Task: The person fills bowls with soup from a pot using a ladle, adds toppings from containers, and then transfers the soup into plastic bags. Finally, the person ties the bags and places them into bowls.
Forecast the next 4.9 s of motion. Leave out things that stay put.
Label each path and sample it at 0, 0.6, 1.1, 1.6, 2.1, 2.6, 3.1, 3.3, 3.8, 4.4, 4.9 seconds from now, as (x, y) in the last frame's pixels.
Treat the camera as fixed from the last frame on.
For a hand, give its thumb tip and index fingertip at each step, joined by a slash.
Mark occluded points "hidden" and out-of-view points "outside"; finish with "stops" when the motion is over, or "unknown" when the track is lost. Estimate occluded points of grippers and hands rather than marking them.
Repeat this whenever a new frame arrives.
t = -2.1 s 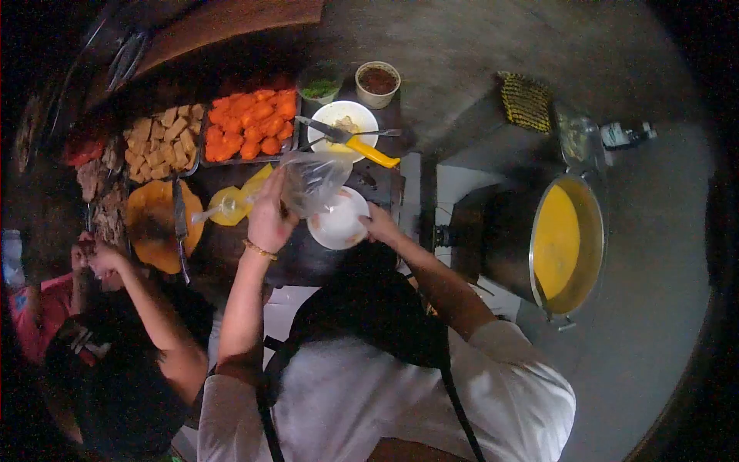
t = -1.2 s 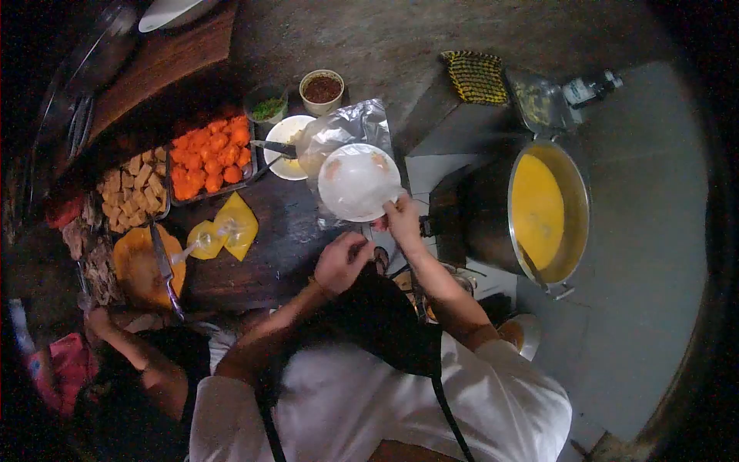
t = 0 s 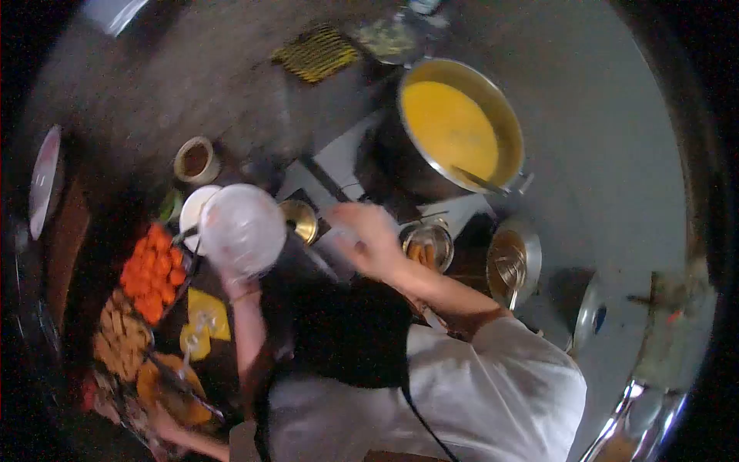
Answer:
small white bowl with orange pattern: (242, 229) (224, 238) (237, 237) (285, 188) (310, 167) (359, 127) (410, 113) (422, 111) (457, 106) (410, 98) (442, 104)
clear plastic bag: (242, 229) (224, 238) (237, 237) (285, 188) (310, 167) (359, 127) (409, 114) (421, 112) (456, 106) (409, 98) (441, 104)
long metal ladle: (483, 182) (482, 143) (459, 111) (547, 170) (533, 133) (558, 144) (554, 161) (565, 158) (574, 166) (555, 154) (564, 152)
left hand: (217, 244)/(219, 233) (211, 239)/(212, 235) (229, 218)/(226, 219) (256, 202)/(255, 204) (274, 166)/(275, 170) (339, 116)/(339, 123) (394, 91)/(397, 107) (410, 90)/(408, 108) (446, 85)/(439, 97) (397, 73)/(390, 82) (432, 82)/(424, 94)
right hand: (345, 237)/(345, 216) (503, 129)/(509, 131) (464, 87)/(459, 94) (609, 183)/(601, 193) (583, 135)/(576, 143) (611, 191)/(599, 195) (629, 189)/(616, 200) (651, 212)/(637, 221) (668, 257)/(653, 259) (614, 163)/(602, 175) (663, 226)/(649, 233)

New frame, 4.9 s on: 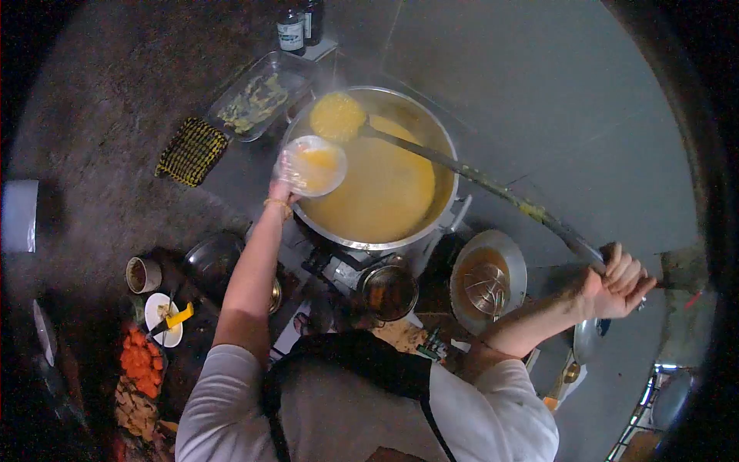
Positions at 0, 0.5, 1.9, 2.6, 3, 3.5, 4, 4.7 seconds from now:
small white bowl with orange pattern: (313, 166) (315, 152) (275, 208) (171, 378) (160, 388) (152, 373) (146, 356) (148, 335)
clear plastic bag: (312, 166) (313, 153) (278, 207) (174, 374) (163, 387) (155, 372) (149, 355) (152, 335)
long metal ladle: (479, 179) (455, 192) (398, 199) (179, 296) (179, 296) hidden hidden hidden
left hand: (284, 151)/(295, 159) (277, 141)/(294, 143) (242, 202)/(256, 197) (160, 385)/(161, 374) (149, 400)/(155, 389) (141, 385)/(148, 375) (135, 368)/(141, 357) (132, 347)/(140, 338)
right hand: (654, 280)/(627, 295) (573, 303)/(554, 290) (500, 228)/(489, 241) (119, 283)/(119, 274) (115, 304)/(112, 298) (134, 296)/(133, 292) (115, 318)/(117, 318) (139, 274)/(141, 273)

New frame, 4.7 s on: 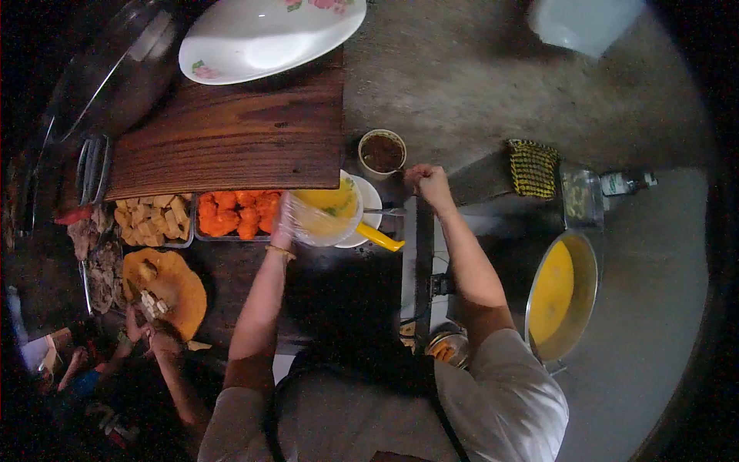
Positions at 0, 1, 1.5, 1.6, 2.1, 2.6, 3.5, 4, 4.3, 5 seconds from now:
small white bowl with orange pattern: (327, 210) (340, 256) (342, 306) (335, 304) (317, 294) stops
clear plastic bag: (324, 210) (336, 258) (338, 304) (333, 301) (318, 294) (307, 314) (321, 303) (314, 291) (307, 302) (317, 291)
left hand: (285, 190)/(294, 188) (319, 224)/(330, 214) (317, 279)/(327, 281) (308, 282)/(320, 286) (316, 303)/(288, 282) (306, 321)/(304, 310) (323, 310)/(322, 298) (324, 313)/(325, 307) (313, 311)/(316, 306) (311, 316)/(318, 305)
right hand: (410, 169)/(409, 169) (334, 187)/(333, 182) (327, 275)/(334, 272) (333, 284)/(342, 281) (310, 255)/(316, 261) (321, 307)/(306, 289) (316, 305)/(306, 299) (306, 281)/(312, 278) (296, 299)/(308, 291) (327, 312)/(318, 298)

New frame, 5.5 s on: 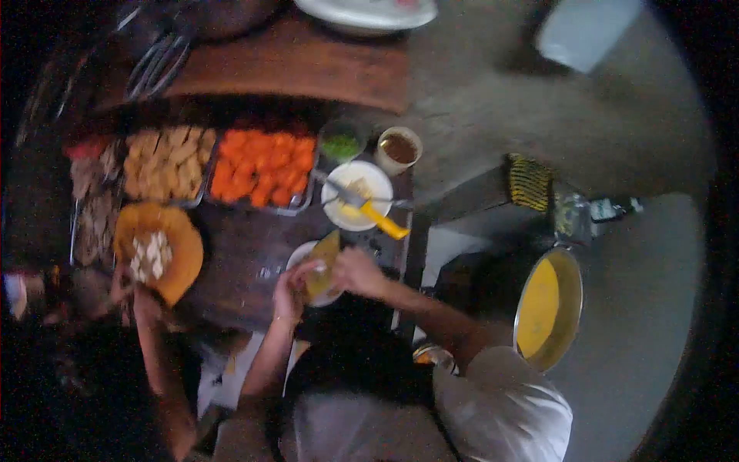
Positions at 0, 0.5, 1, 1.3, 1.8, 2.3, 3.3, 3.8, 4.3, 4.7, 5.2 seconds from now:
small white bowl with orange pattern: (315, 274) (315, 274) (315, 274) (315, 274) (315, 274) (315, 274) (315, 274) (317, 272) (385, 262) (364, 250) (336, 253)
clear plastic bag: (322, 263) (254, 244) (249, 250) (251, 269) stops
clear plastic bag: hidden hidden (591, 23) (482, 94) (363, 283) (318, 282) (312, 276) (264, 275) (322, 258) (362, 216) (337, 229)
left hand: (290, 268)/(311, 261) (213, 259)/(238, 241) (232, 246)/(231, 237) (358, 245)/(356, 222) (342, 267)/(347, 259) (273, 241)/(275, 239) (282, 282)/(280, 281) (241, 298)/(228, 262) (367, 275)/(366, 232) (380, 311)/(376, 296) (337, 271)/(329, 258)
right hand: (336, 278)/(336, 271) (576, 22)/(595, 30) (576, 5)/(586, 4) (456, 188)/(446, 182) (394, 274)/(386, 241) (358, 252)/(360, 249) (327, 261)/(347, 249) (336, 268)/(347, 257) (416, 272)/(434, 242) (388, 264)/(390, 252) (366, 254)/(370, 238)

